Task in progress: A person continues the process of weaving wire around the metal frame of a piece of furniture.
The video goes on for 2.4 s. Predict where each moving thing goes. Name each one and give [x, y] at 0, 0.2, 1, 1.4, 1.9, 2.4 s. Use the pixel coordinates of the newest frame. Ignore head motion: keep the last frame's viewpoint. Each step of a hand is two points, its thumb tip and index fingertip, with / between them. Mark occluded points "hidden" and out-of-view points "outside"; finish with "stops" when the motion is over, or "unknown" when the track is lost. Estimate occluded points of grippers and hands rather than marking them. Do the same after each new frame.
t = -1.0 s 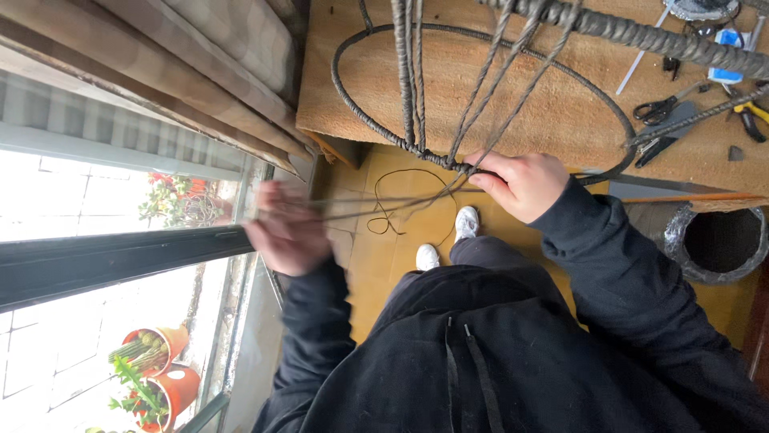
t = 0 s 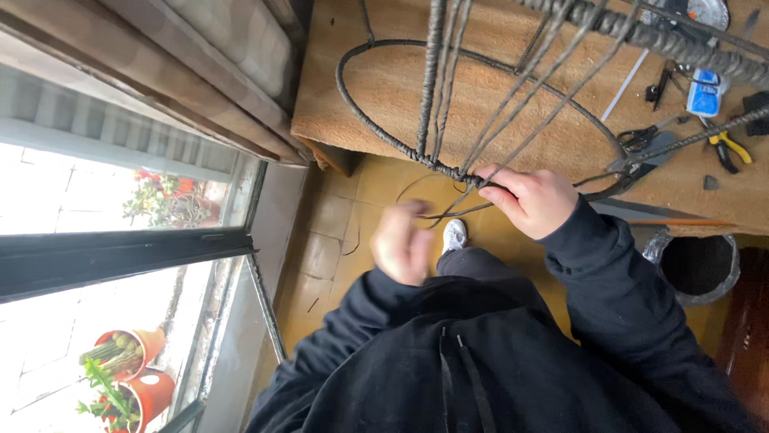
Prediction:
gray weaving wire strand: [442, 214] [465, 214] [402, 214] [454, 223] [439, 218] [421, 227]
left hand: [429, 222]/[423, 205] [472, 226]/[456, 220] [369, 218]/[374, 224] [461, 232]/[449, 209] [484, 241]/[468, 211] [381, 225]/[373, 214]

